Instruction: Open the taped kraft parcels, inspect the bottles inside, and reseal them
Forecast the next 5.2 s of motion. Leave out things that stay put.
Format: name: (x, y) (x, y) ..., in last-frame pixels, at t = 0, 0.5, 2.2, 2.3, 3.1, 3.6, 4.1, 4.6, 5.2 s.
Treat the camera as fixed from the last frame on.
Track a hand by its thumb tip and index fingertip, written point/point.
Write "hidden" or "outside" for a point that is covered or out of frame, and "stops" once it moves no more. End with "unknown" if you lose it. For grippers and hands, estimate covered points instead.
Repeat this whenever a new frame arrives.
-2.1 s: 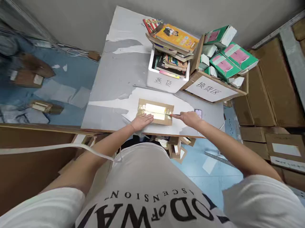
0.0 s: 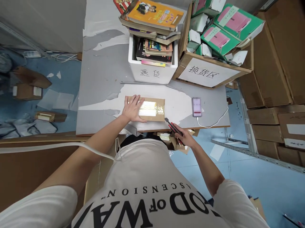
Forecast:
kraft cardboard parcel box: (148, 109) (144, 110) (147, 106) (147, 107) (140, 110) stops
red and black utility knife: (174, 130) (169, 124) (161, 126) (161, 126) (164, 121) (167, 118) (163, 116) (162, 118) (163, 131)
left hand: (146, 120)/(144, 98) (129, 98)/(128, 92) (136, 89)/(138, 84) (137, 89)/(140, 86) (123, 119)/(122, 115) (136, 121)/(136, 100) (139, 123)/(137, 101) stops
right hand: (174, 134)/(173, 124) (168, 125)/(169, 123) (159, 126)/(161, 124) (158, 127)/(161, 124) unknown

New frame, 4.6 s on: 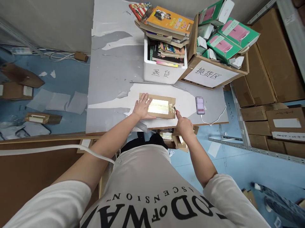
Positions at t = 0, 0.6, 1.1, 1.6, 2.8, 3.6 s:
red and black utility knife: (176, 113) (177, 125) (182, 134) (181, 121) (181, 113) (182, 114)
left hand: (156, 118)/(153, 99) (155, 118)/(152, 99) (156, 120)/(152, 99) (154, 119)/(153, 105) (153, 112)/(151, 105) (154, 113)/(153, 113)
right hand: (180, 124)/(178, 113) (180, 134)/(180, 123) (182, 141)/(184, 131) (180, 123)/(181, 120) (174, 118)/(171, 118) (162, 112)/(159, 109)

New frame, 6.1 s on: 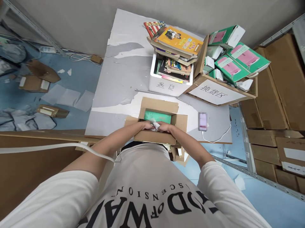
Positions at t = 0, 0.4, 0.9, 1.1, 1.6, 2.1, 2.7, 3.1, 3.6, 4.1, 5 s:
kraft cardboard parcel box: (157, 120) (157, 120) (157, 120) (157, 120) (157, 120) (157, 123) (156, 118) (161, 97) (158, 98) stops
crumpled white packing paper: (155, 126) (156, 120) (108, 108) (114, 110) (123, 106) stops
green and white bottle carton: (158, 117) (158, 117) (158, 117) (158, 117) (152, 119) (161, 121) (167, 117) (171, 122) (160, 127) stops
left hand: (156, 130)/(154, 128) (155, 124)/(153, 120) (109, 109)/(108, 109) (113, 112)/(112, 113) (115, 112)/(101, 105) (147, 142)/(149, 134) (154, 137)/(150, 127) (154, 114)/(151, 105) (155, 133)/(156, 116) (160, 134)/(159, 116) (161, 133)/(160, 120)
right hand: (156, 132)/(152, 128) (159, 129)/(153, 122) (112, 109)/(111, 104) (116, 107)/(118, 99) (152, 126)/(148, 122) (145, 123)/(141, 119) (164, 120)/(169, 114) (172, 131)/(180, 125) (159, 133)/(163, 128) (164, 131)/(160, 129) (165, 129)/(167, 122)

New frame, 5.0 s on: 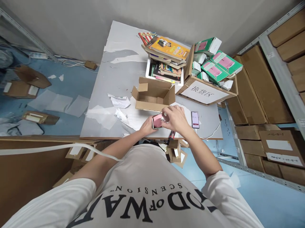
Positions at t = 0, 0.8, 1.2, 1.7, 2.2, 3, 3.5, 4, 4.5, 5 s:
green and white bottle carton: (157, 122) (151, 121) (148, 123) hidden hidden hidden (147, 122) (147, 121) (148, 119) (150, 119)
pink bottle: (158, 120) (159, 109) (160, 105) (158, 111) (158, 110) (158, 110) (161, 110) (153, 117) hidden hidden
left hand: (158, 130)/(156, 117) (151, 131)/(147, 115) (157, 127)/(149, 113) (156, 130)/(154, 120) (151, 126)/(151, 121) (150, 124)/(151, 117) (151, 131)/(145, 112) (151, 128)/(147, 112) (150, 128)/(144, 115) (150, 127)/(150, 115)
right hand: (162, 121)/(163, 115) (167, 111)/(166, 101) (169, 88)/(168, 86) (166, 95)/(164, 92) unknown

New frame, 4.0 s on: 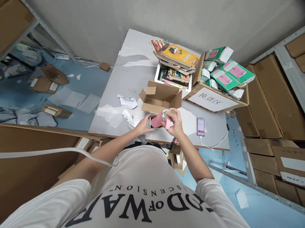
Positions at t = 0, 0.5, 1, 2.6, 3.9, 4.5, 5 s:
kraft cardboard parcel box: (161, 98) (161, 98) (161, 98) (161, 98) (157, 118) (156, 122) (157, 111)
red and black utility knife: (175, 140) (175, 140) (175, 140) (175, 140) (175, 140) (175, 140) (180, 133)
green and white bottle carton: (152, 123) (153, 121) (156, 122) (214, 75) stops
left hand: (155, 131)/(153, 115) (154, 131)/(150, 117) (154, 129)/(155, 118) (140, 126)/(137, 118) (138, 123)/(140, 119) (144, 125)/(140, 117) (148, 112)/(139, 108)
right hand: (161, 125)/(165, 113) (157, 127)/(154, 126) (157, 128)/(159, 117) (212, 82)/(226, 79) (173, 128)/(170, 125) (171, 123)/(171, 127) (173, 127)/(178, 127)

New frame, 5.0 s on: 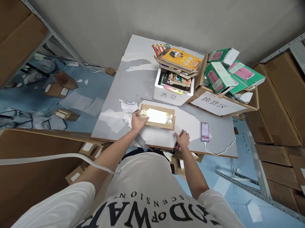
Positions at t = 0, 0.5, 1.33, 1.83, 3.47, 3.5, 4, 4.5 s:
red and black utility knife: (179, 141) (179, 116) (149, 115) (151, 115) (183, 131) stops
crumpled white packing paper: (129, 110) (129, 110) (129, 110) (129, 110) (129, 108) (129, 108) (114, 118) (120, 125)
left hand: (148, 118)/(139, 113) (147, 127)/(146, 122) (147, 126)/(147, 120) (148, 125)/(147, 120) (129, 123)/(131, 108) (129, 123)/(131, 109) (118, 122)/(112, 116) (124, 128)/(121, 123)
right hand: (175, 132)/(180, 132) (175, 123)/(175, 112) (158, 119)/(149, 113) (161, 117)/(150, 114) unknown

